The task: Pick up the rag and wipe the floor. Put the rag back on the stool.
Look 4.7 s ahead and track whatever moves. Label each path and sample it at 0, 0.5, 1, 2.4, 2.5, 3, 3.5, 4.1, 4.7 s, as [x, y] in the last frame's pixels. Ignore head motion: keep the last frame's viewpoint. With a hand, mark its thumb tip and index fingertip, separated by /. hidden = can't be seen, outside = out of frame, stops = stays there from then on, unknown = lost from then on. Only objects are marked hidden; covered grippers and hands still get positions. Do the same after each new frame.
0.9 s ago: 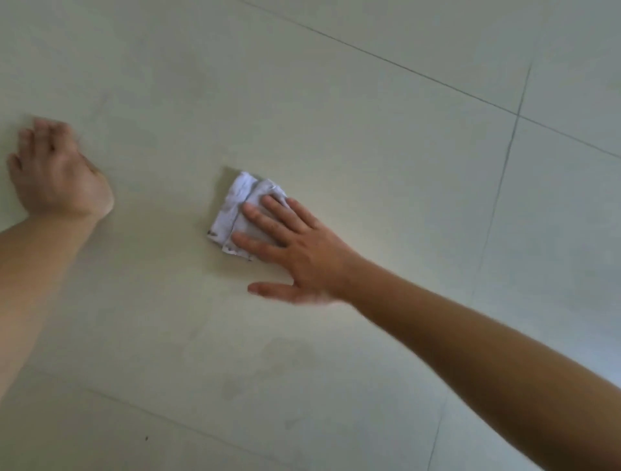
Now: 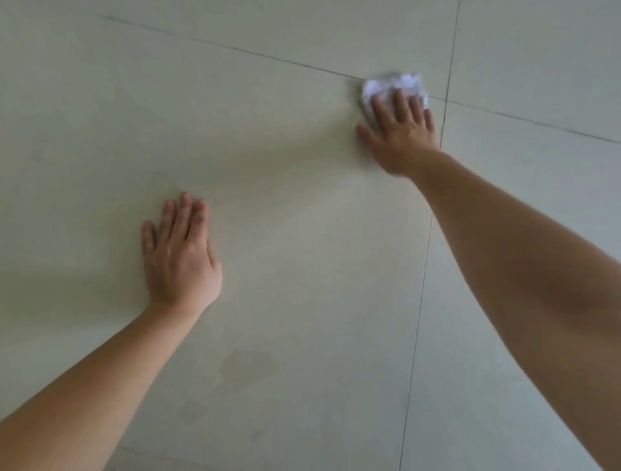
white folded rag: [393, 97] [333, 102] [284, 253] hidden hidden hidden hidden hidden hidden
right hand: [358, 124]/[374, 92] [311, 149]/[320, 112] [271, 337]/[270, 275] unknown

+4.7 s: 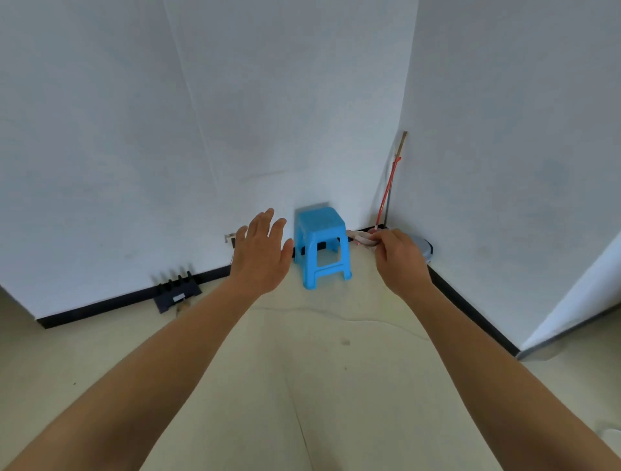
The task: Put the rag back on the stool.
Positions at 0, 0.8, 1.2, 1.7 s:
white folded rag: [363, 238] [329, 149] [337, 158] [329, 193]
left hand: [287, 241]/[279, 220] [286, 143]/[284, 137] [304, 156]/[302, 154] [308, 201]/[307, 200]
right hand: [385, 244]/[377, 242] [338, 150]/[336, 151] [343, 159]/[341, 160] [334, 194]/[332, 194]

